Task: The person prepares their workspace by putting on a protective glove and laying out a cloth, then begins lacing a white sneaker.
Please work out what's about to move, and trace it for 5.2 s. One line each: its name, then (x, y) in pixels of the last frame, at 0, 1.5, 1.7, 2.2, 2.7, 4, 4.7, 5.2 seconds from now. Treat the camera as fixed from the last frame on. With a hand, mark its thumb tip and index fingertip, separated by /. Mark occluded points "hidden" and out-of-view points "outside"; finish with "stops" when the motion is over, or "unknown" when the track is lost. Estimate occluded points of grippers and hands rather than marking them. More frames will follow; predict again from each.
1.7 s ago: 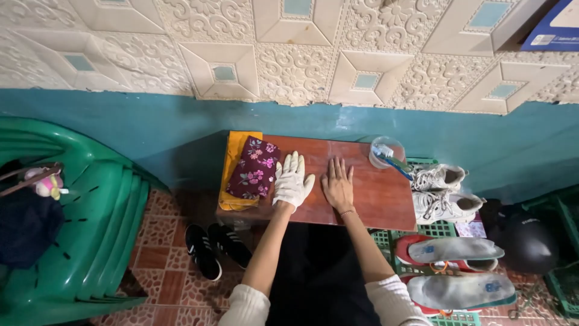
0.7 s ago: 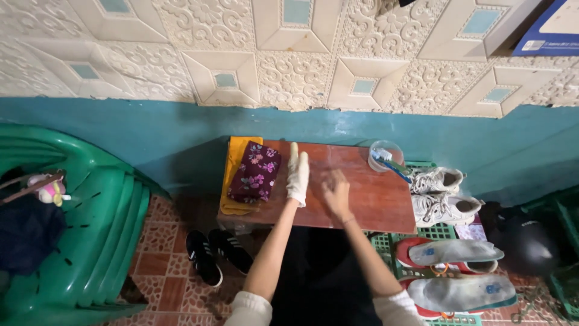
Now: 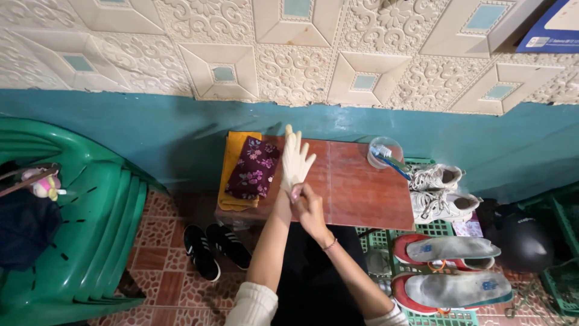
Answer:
left hand: (287, 134)/(286, 127) (320, 145)/(294, 125) (315, 144)/(295, 124) (324, 155)/(317, 126) (284, 128)/(293, 119) (295, 140)/(298, 126) (264, 135)/(283, 124) (261, 148)/(278, 135)
right hand: (294, 194)/(293, 195) (311, 171)/(312, 176) (306, 176)/(304, 179) (302, 177)/(302, 175) (319, 166)/(316, 170) (306, 174)/(304, 175) (300, 181)/(298, 177) (296, 187)/(293, 188)

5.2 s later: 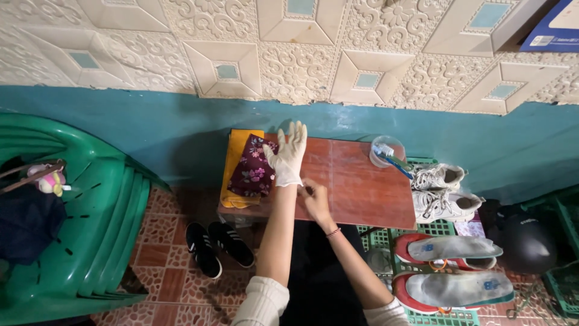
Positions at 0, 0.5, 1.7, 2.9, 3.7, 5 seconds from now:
maroon floral cloth: (253, 167) (253, 167) (255, 163) (314, 177) (312, 177) (307, 178)
left hand: (262, 146)/(280, 133) (255, 141)/(264, 117) (280, 174)/(266, 163) (309, 167)/(301, 157) (308, 164)/(306, 152) (325, 165)/(313, 157)
right hand: (297, 185)/(293, 186) (297, 192)/(295, 186) (322, 184)/(321, 183) (323, 181)/(332, 173) (318, 172)/(317, 162) (328, 161)/(325, 159)

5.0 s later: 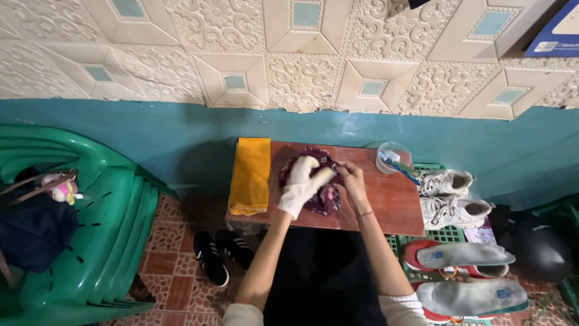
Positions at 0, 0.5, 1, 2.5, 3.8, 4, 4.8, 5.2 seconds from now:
maroon floral cloth: (315, 183) (314, 190) (313, 175) (310, 182) (308, 188) stops
left hand: (333, 170)/(321, 162) (326, 173)/(320, 160) (271, 151)/(264, 149) (264, 158)/(260, 138) (240, 178)/(219, 157) (269, 168)/(259, 147) (281, 161)/(274, 147) (312, 182)/(302, 164)
right hand: (335, 166)/(332, 164) (318, 178)/(322, 173) (357, 164)/(360, 162) (378, 160)/(379, 152) (361, 183)/(361, 174) (351, 184)/(353, 170) (340, 184)/(345, 169) (336, 182)/(344, 167)

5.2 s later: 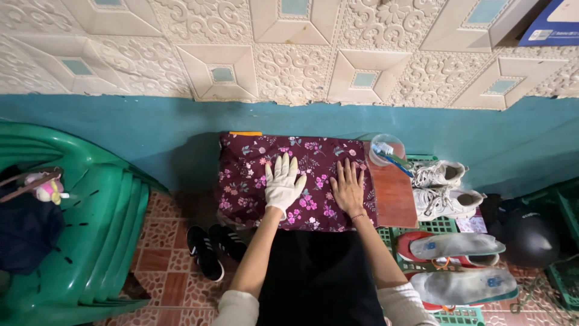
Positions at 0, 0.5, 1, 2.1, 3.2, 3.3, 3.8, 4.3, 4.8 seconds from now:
left hand: (306, 177)/(295, 159) (261, 166)/(253, 158) (222, 173)/(219, 172) (306, 175)/(296, 157) stops
right hand: (330, 176)/(337, 161) (331, 176)/(339, 161) (330, 177)/(338, 161) (331, 177)/(337, 161) (330, 170)/(337, 154) (329, 169)/(339, 154) (332, 165)/(347, 151) (355, 178)/(360, 174) (367, 157)/(395, 154)

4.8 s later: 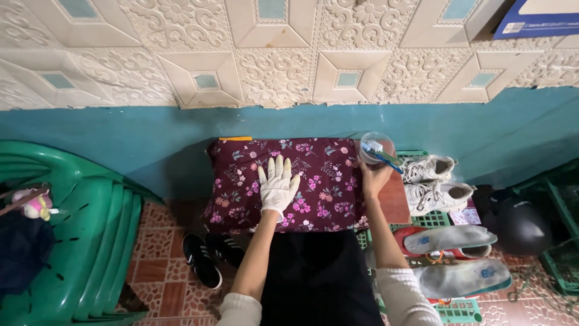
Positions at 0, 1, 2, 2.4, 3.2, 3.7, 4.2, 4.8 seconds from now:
left hand: (299, 177)/(288, 159) (301, 178)/(291, 159) (306, 178)/(296, 158) (310, 179)/(301, 159) stops
right hand: (357, 156)/(385, 151) (373, 174)/(393, 166) (333, 174)/(345, 159) stops

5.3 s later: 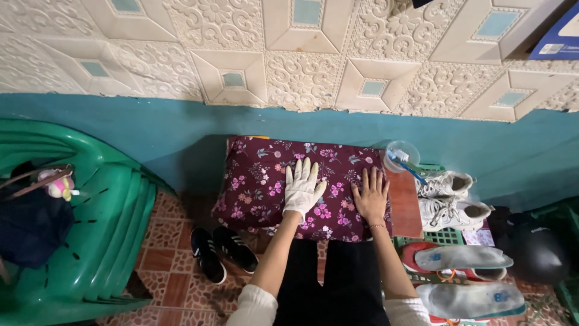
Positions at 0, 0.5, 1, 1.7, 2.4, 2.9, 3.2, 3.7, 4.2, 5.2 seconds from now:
white sneaker: (452, 214) (452, 214) (452, 214) (452, 214) (446, 213) (469, 213) (496, 205) (378, 175) (334, 170) (329, 183)
left hand: (325, 184)/(317, 164) (326, 184)/(317, 164) (326, 184)/(318, 163) (326, 182)/(318, 163) (327, 182)/(318, 164) (327, 183)/(318, 164) (327, 179)/(316, 162) (320, 165)/(314, 161) (306, 164)/(302, 157) (326, 152)/(326, 150)
right hand: (351, 183)/(364, 169) (352, 182)/(365, 169) (352, 183)/(365, 169) (410, 198)/(407, 194) (445, 206)/(457, 206) (485, 208)/(484, 209) (514, 204)/(511, 206) (400, 165)/(399, 165) (343, 172)/(345, 166) (348, 184)/(345, 177)

